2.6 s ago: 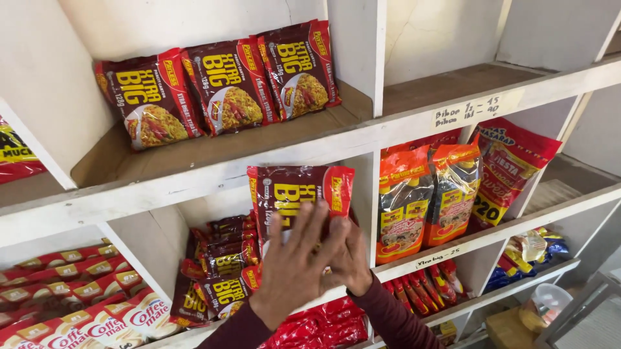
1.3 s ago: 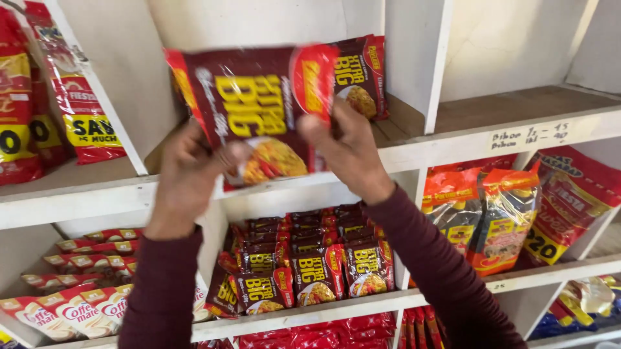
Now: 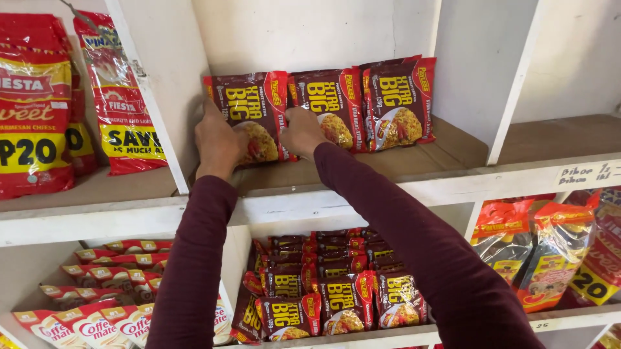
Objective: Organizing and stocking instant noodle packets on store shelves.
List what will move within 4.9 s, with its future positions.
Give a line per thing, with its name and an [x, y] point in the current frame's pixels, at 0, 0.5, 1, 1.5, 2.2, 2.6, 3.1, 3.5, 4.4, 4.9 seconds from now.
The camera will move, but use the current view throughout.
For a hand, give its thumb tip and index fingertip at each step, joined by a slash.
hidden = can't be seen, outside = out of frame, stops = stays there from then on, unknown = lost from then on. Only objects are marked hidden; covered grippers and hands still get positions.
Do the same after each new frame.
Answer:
left hand: [242, 131]/[213, 105] [245, 142]/[203, 110] [232, 127]/[215, 114] [400, 275]/[400, 250] outside outside outside outside outside outside
right hand: [286, 132]/[286, 130] [282, 137]/[287, 136] [281, 135]/[289, 125] [396, 278]/[398, 243] outside outside outside outside outside outside

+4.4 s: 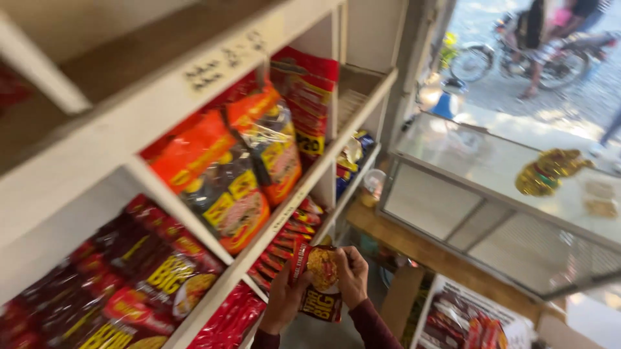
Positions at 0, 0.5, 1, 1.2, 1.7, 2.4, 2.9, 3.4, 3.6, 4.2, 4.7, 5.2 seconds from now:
maroon Xtra Big noodle packet: [319, 281] [232, 343] outside outside outside outside outside outside outside outside hidden hidden
left hand: [312, 274]/[309, 261] [209, 313]/[212, 306] outside outside outside outside outside outside outside outside unknown
right hand: [339, 252]/[336, 259] [238, 290]/[244, 290] [226, 285]/[234, 301] [211, 269]/[218, 269] [55, 348]/[93, 328] [109, 305]/[106, 309] [84, 331]/[96, 325] [106, 283]/[115, 280] [61, 257]/[85, 267] [135, 258]/[131, 261] outside outside

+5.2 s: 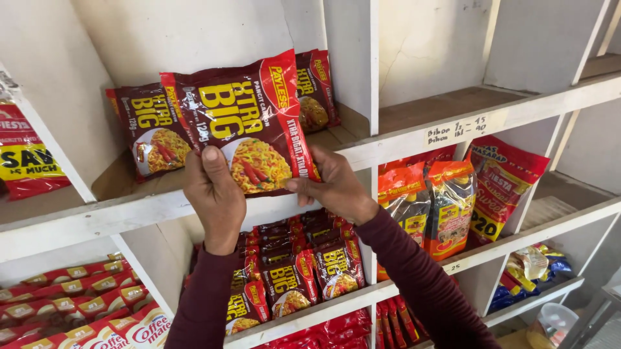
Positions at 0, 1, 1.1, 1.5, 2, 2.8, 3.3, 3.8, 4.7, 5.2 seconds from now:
maroon Xtra Big noodle packet: [243, 126] [267, 85] [273, 84] [277, 95] [326, 207] [386, 304] [359, 279] [348, 187] [307, 99] [305, 103]
left hand: [208, 154]/[221, 165] [267, 113]/[256, 91] [274, 119]/[264, 98] [265, 91]/[263, 93] [303, 212]/[304, 222] [380, 254]/[375, 264] [332, 244]/[341, 253] [345, 213]/[333, 172] [304, 108]/[297, 101] [301, 114]/[296, 111]
right hand: [289, 182]/[288, 158] [294, 94]/[290, 86] [301, 88]/[294, 84] [300, 84]/[296, 84] [358, 201]/[350, 193] [411, 287]/[380, 282] [415, 285]/[392, 277] [376, 210]/[376, 187] [332, 182]/[346, 142] [330, 180]/[344, 141]

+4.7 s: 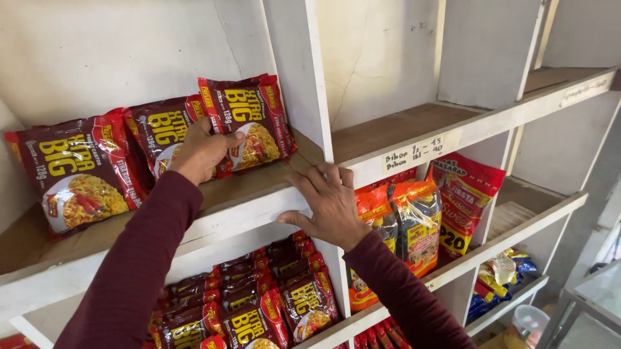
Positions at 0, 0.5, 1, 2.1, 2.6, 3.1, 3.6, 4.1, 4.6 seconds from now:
maroon Xtra Big noodle packet: [247, 124] [247, 128] [249, 127] [267, 157] stops
left hand: [243, 135]/[236, 126] [243, 141]/[237, 137] [227, 146]/[223, 138] [248, 219]/[233, 200] unknown
right hand: [278, 221]/[291, 173] [275, 219]/[289, 173] [276, 220]/[292, 173] [271, 226]/[288, 180] [320, 224]/[340, 187] outside outside outside outside

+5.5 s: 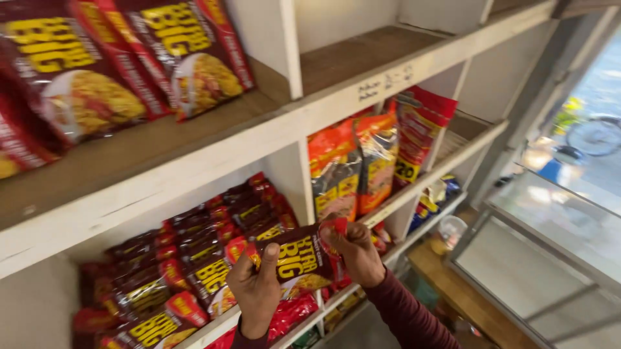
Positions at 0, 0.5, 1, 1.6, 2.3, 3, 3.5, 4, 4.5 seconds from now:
maroon Xtra Big noodle packet: [293, 260] [201, 254] [221, 293] [199, 297] [225, 312] [202, 343] [186, 316] [148, 302] [85, 262]
left hand: [272, 253]/[265, 266] [197, 272]/[200, 265] [203, 297]/[180, 266] [187, 326]/[188, 316] outside/[191, 344] [168, 342]/[160, 332] [192, 344]/[173, 326] outside/[100, 329] outside/[20, 329]
right hand: [326, 234]/[324, 242] [231, 229]/[239, 192] [231, 292]/[233, 274] [252, 306]/[249, 308] [265, 270]/[258, 262] [218, 313]/[213, 309] [224, 247]/[221, 271] [209, 193]/[205, 205] [112, 292]/[101, 250]

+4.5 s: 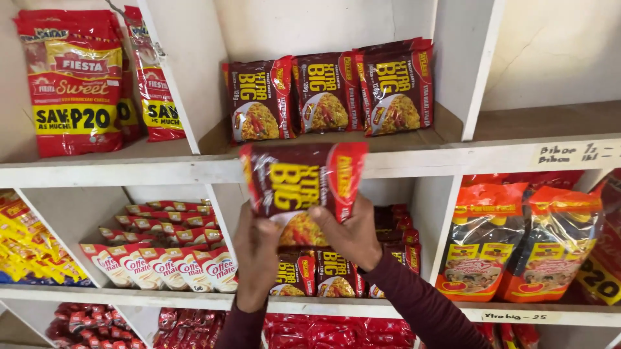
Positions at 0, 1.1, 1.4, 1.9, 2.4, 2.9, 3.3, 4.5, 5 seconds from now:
maroon Xtra Big noodle packet: [303, 192] [318, 88] [319, 93] [319, 98] [320, 96] [323, 98] [321, 97] [324, 94] [324, 93]
left hand: [263, 212]/[269, 209] [302, 98]/[301, 100] [305, 104]/[302, 107] [300, 109]/[295, 112] [298, 123]/[294, 126] [298, 123]/[295, 129] [300, 121]/[298, 127] [294, 62]/[289, 63] [285, 84]/[285, 80]
right hand: [310, 209]/[312, 189] [343, 85]/[350, 78] [346, 94]/[354, 68] [351, 111]/[356, 103] [345, 127]/[355, 117] [347, 127]/[361, 114] [352, 119]/[361, 103] [350, 60]/[360, 57] [318, 57]/[315, 55]

